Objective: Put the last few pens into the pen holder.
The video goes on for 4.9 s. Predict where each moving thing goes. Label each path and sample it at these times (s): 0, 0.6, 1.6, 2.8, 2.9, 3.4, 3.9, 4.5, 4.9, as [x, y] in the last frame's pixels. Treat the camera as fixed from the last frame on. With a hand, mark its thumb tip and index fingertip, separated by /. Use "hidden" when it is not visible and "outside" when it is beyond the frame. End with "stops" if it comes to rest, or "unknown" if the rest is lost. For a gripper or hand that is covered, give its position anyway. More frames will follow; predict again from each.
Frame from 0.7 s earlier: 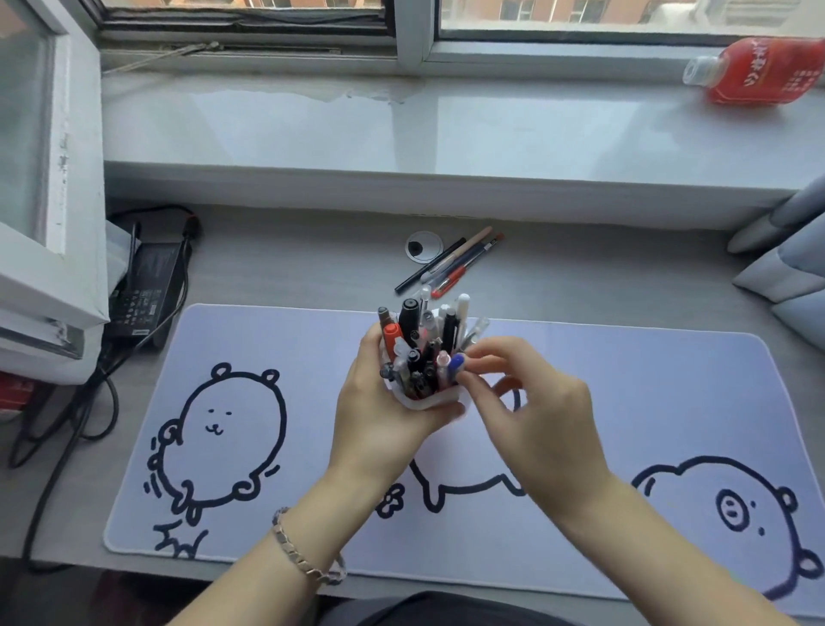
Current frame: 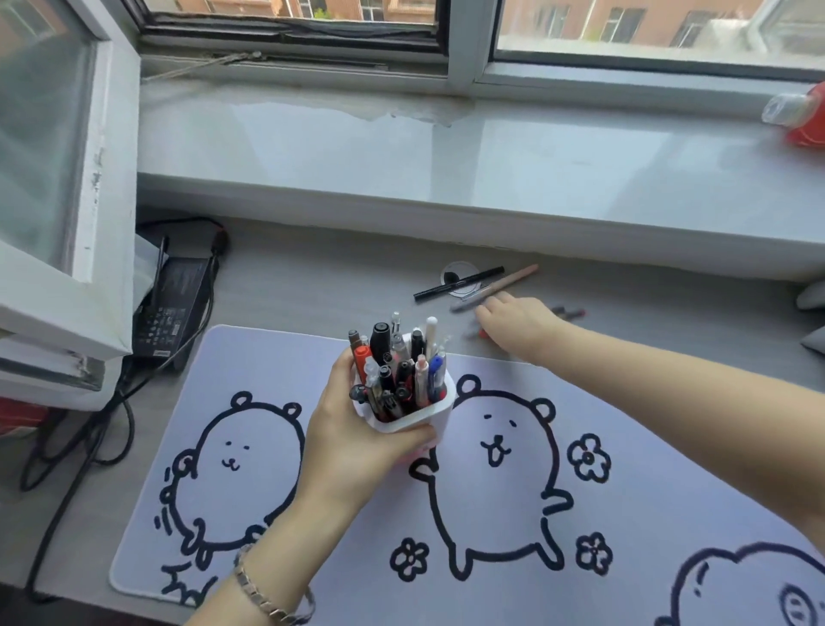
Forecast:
white pen holder full of pens: [406, 400] [460, 451] [497, 503] [509, 531] [509, 532] [496, 509] [424, 400] [379, 361] [384, 423]
red gel pen: [526, 323] [621, 489] [610, 532] [643, 546] [620, 537] [502, 502] [412, 391] [356, 349] [361, 416]
dark pen with translucent cap: [531, 319] [613, 434] [570, 501] [555, 503] [554, 501] hidden hidden hidden hidden
slim black pen: [459, 284] [459, 284] [459, 284] [459, 284] [459, 284] [459, 284] [459, 284] [439, 272] [510, 348]
beige pen with grey cap: [495, 288] [495, 288] [495, 288] [495, 288] [495, 288] [495, 288] [490, 297] [496, 271] [588, 347]
left hand: [437, 437]/[400, 355] [491, 485]/[459, 397] [544, 526]/[504, 427] [545, 554]/[510, 463] [545, 552]/[511, 458] [553, 538]/[507, 432] [456, 428]/[426, 358] [417, 388]/[377, 317] [418, 458]/[379, 376]
right hand: [497, 316]/[484, 307] [601, 380]/[606, 400] [514, 476]/[556, 462] [663, 487]/[719, 399] [637, 484]/[678, 372] [521, 485]/[507, 429] [509, 298]/[484, 283] [481, 267]/[471, 255] [543, 356]/[568, 373]

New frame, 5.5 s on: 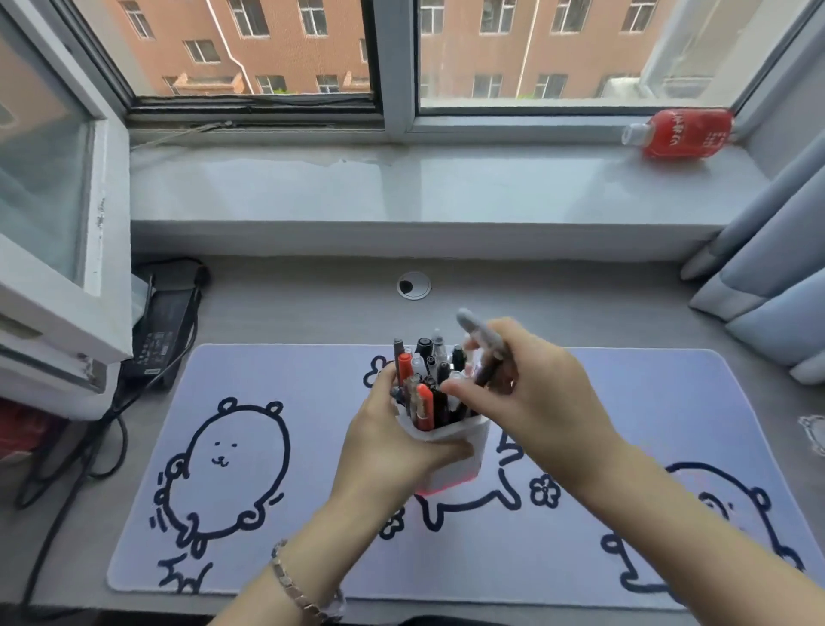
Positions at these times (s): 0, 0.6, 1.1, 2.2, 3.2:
white pen holder full of pens: [442, 435] [450, 431] [424, 437] [428, 435] [335, 299]
red gel pen: [424, 405] [435, 410] [395, 405] [407, 456] [304, 291]
beige pen with grey cap: [490, 342] [504, 439] [600, 389] [456, 395] hidden
left hand: [474, 447]/[438, 372] [500, 449]/[453, 378] [447, 454]/[409, 383] [457, 484]/[412, 384] [336, 330]/[330, 267]
right hand: [444, 381]/[457, 351] [475, 393]/[474, 372] [602, 346]/[587, 314] [475, 396]/[458, 383] [483, 353]/[477, 354]

